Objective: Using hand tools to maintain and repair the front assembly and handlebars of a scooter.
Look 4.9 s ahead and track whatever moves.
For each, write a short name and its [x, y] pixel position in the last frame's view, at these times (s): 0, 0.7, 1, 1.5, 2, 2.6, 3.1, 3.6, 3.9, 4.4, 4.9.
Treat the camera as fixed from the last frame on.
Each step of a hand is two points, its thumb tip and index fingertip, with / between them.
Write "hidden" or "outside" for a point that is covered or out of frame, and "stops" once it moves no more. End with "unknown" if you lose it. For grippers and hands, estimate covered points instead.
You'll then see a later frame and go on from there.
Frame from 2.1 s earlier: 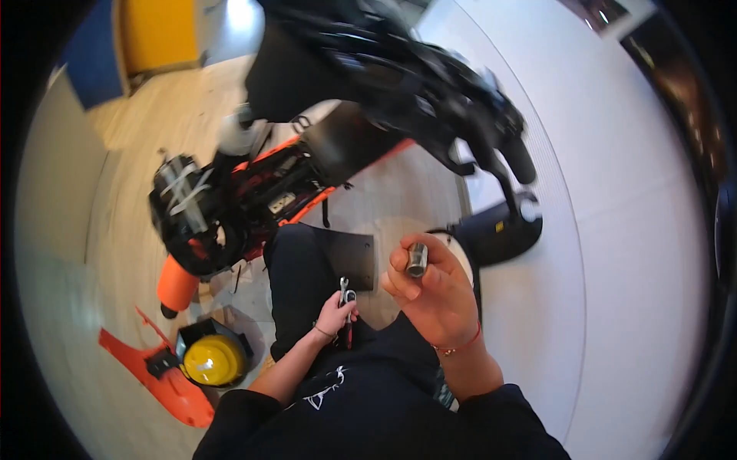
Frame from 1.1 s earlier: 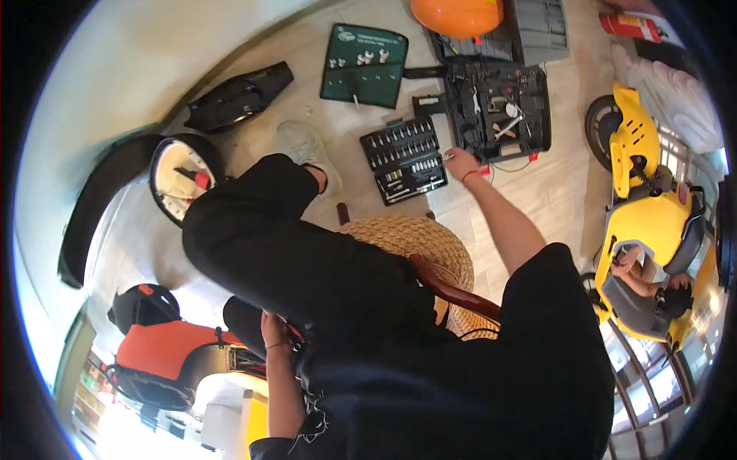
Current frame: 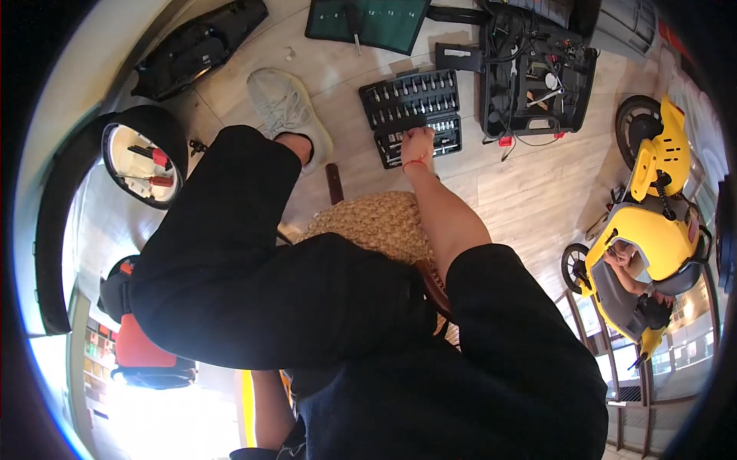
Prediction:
chrome socket: hidden hidden hidden hidden [209, 399] [273, 435] [296, 439] [299, 433] [300, 430] [303, 426] [306, 423]
ratchet with red and black handle: hidden hidden hidden hidden [263, 351] [288, 421] [311, 432] [312, 434] [317, 427] stops
silver combination wrench: hidden hidden hidden hidden [252, 355] [284, 420] [309, 431] [313, 434] [315, 427] [312, 425] [321, 421]
left hand: [245, 321]/[249, 311] [247, 316]/[250, 306] [251, 313]/[255, 303] [254, 296]/[255, 285] [242, 350]/[235, 338] [276, 423]/[269, 417] [303, 432]/[301, 434] [308, 432]/[304, 437] [311, 426]/[306, 429] [308, 425]/[303, 427] [309, 426]/[304, 420]
right hand: [408, 134]/[412, 132] [405, 128]/[412, 137] [404, 129]/[407, 143] [399, 127]/[404, 123] [223, 398]/[197, 400] [278, 436]/[268, 435] [300, 435]/[292, 442] [304, 430]/[296, 438] [305, 425]/[296, 429] [303, 425]/[294, 423] [320, 421]/[305, 419]

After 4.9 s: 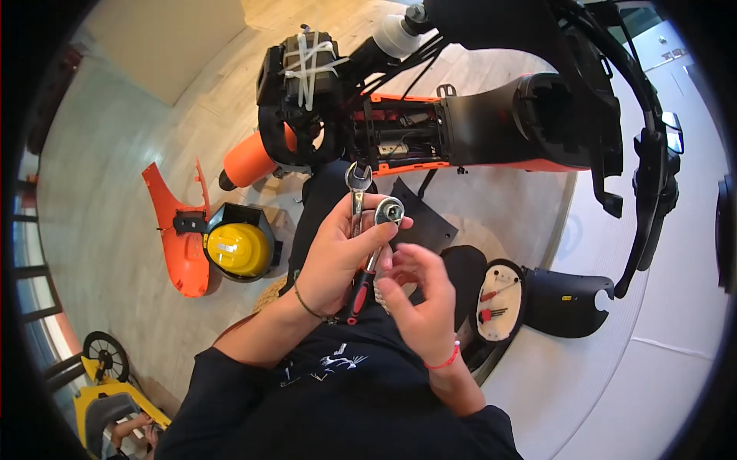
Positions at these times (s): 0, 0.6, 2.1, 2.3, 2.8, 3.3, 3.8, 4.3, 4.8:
chrome socket: [393, 213] [391, 135] [388, 19] [394, 18] [398, 18] [399, 16] [400, 14] [402, 11] [385, 20]
ratchet with red and black handle: [371, 264] [380, 201] [384, 78] [396, 76] [391, 79] [426, 46] [414, 56] [424, 64] [386, 84]
silver combination wrench: [355, 230] [342, 183] [394, 278] [399, 275] [393, 277] [394, 275] [396, 267] stops
left hand: [393, 228]/[393, 207] [365, 156]/[369, 128] [380, 27]/[364, 17] [388, 26]/[369, 18] [391, 29]/[378, 18] [395, 3]/[393, 20] outside/[393, 19] [411, 16]/[410, 34] [400, 40]/[391, 43]
right hand: [381, 285]/[402, 247] [389, 243]/[393, 192] [411, 320]/[399, 309] [415, 316]/[403, 305] [410, 314]/[398, 305] [410, 308]/[399, 302] [412, 303]/[402, 298] [415, 305]/[406, 299] [413, 298]/[404, 295]

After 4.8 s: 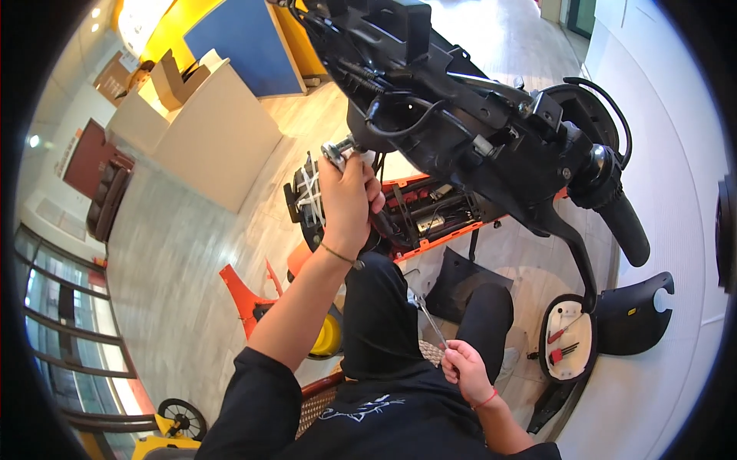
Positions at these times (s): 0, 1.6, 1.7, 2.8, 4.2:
chrome socket: [344, 145] [351, 146] [350, 146] [356, 142] [359, 140]
ratchet with red and black handle: [363, 192] [353, 176] [352, 176] [357, 174] [368, 171]
silver combination wrench: [434, 327] [434, 319] [434, 319] [438, 328] [451, 336]
black scooter handlebar assembly: [424, 94] [437, 101] [435, 99] [434, 88] [429, 75]
left hand: [361, 156]/[355, 161] [360, 154]/[350, 159] [361, 154]/[352, 159] [360, 150]/[355, 159] [378, 147]/[380, 157]

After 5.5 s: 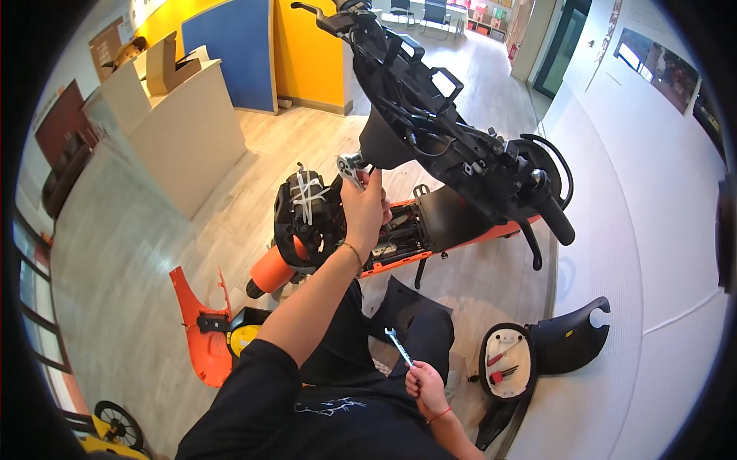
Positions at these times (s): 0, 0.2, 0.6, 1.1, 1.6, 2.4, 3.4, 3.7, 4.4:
ratchet with red and black handle: [362, 189] [361, 188] [357, 190] [347, 187] [310, 213] [286, 155] [322, 166] [329, 167] [320, 164]
silver combination wrench: [403, 353] [401, 349] [427, 282] [469, 251] [536, 196] [371, 226] [367, 192] [368, 185] [364, 172]
black scooter handlebar assembly: [424, 117] [424, 117] [424, 117] [424, 117] [401, 125] [347, 92] [341, 51] [345, 58] [342, 68]
left hand: [381, 172]/[371, 181] [383, 175]/[372, 182] [376, 181]/[364, 181] [367, 181]/[356, 182] [334, 165]/[323, 169] [318, 156]/[309, 125] [351, 141]/[353, 105] [357, 144]/[359, 113] [358, 143]/[355, 109]
right hand: [413, 367]/[409, 366] [411, 364]/[407, 361] [433, 310]/[425, 301] [505, 214]/[504, 193] [488, 256]/[516, 213] [367, 267]/[370, 248] [356, 235]/[366, 209] [352, 232]/[365, 200] [332, 212]/[358, 185]

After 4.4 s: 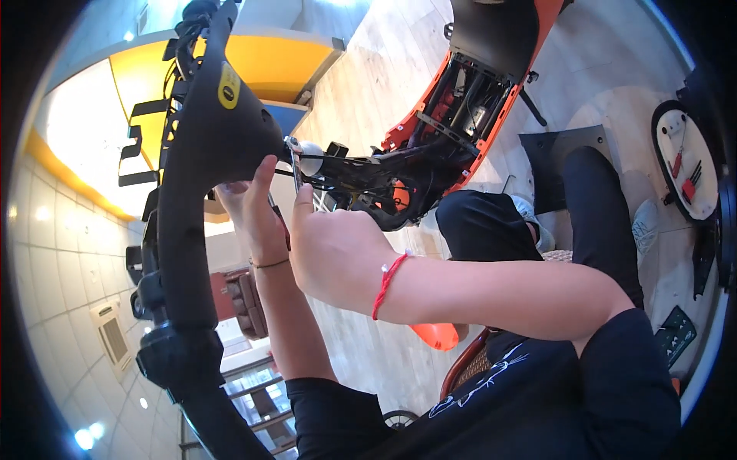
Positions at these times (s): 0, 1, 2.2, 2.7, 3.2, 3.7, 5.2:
chrome socket: hidden [265, 166] [270, 159] [271, 147] [286, 124] [278, 134] [312, 144]
ratchet with red and black handle: [278, 214] [280, 184] [283, 176] [284, 172] [288, 148] [284, 158] [346, 183]
silver combination wrench: [298, 182] hidden [318, 153] [314, 150] [323, 160] [322, 152] [364, 138]
black scooter handlebar assembly: [201, 144] [256, 90] [247, 76] [248, 65] [238, 61] [241, 66] [260, 65]
left hand: [274, 161]/[242, 146] [293, 157]/[286, 149] [292, 155]/[309, 162] [294, 148]/[303, 153] [301, 126]/[303, 126] [302, 140]/[286, 133] [431, 275]/[410, 271]
right hand: [311, 254]/[313, 193] [322, 161]/[337, 179] [321, 173]/[327, 162] [318, 169]/[322, 163] [327, 172]/[328, 164] [327, 167]/[329, 158] [372, 151]/[362, 152]

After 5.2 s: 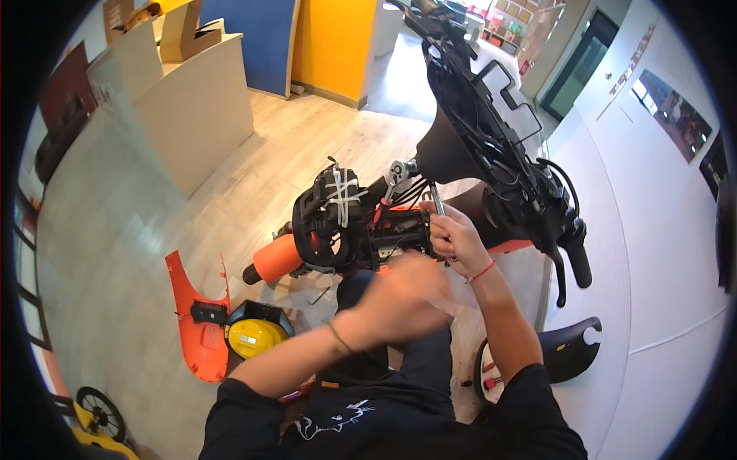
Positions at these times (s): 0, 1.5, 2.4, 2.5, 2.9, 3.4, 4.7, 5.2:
chrome socket: [409, 167] hidden hidden hidden hidden [385, 162] [394, 161] [396, 164]
ratchet with red and black handle: [383, 202] hidden [366, 171] [371, 184] [363, 168] [370, 195] [369, 190] [366, 188]
silver combination wrench: [439, 207] [421, 189] hidden hidden hidden [436, 192] [445, 194] [443, 196]
black scooter handlebar assembly: [478, 132] [468, 139] [460, 114] [463, 119] [467, 135] [481, 134] stops
left hand: [441, 302]/[444, 291] [436, 168]/[434, 146] [399, 133]/[398, 117] [400, 141]/[398, 125] [394, 164]/[376, 131] [385, 186]/[377, 197] [382, 198]/[369, 198] [373, 191]/[362, 192]
right hand: [435, 216]/[421, 207] [424, 204]/[408, 203] [419, 191]/[410, 185] [423, 193]/[411, 186] [432, 184]/[430, 209] [436, 201]/[424, 200] [445, 206]/[432, 195] [443, 207]/[431, 195]

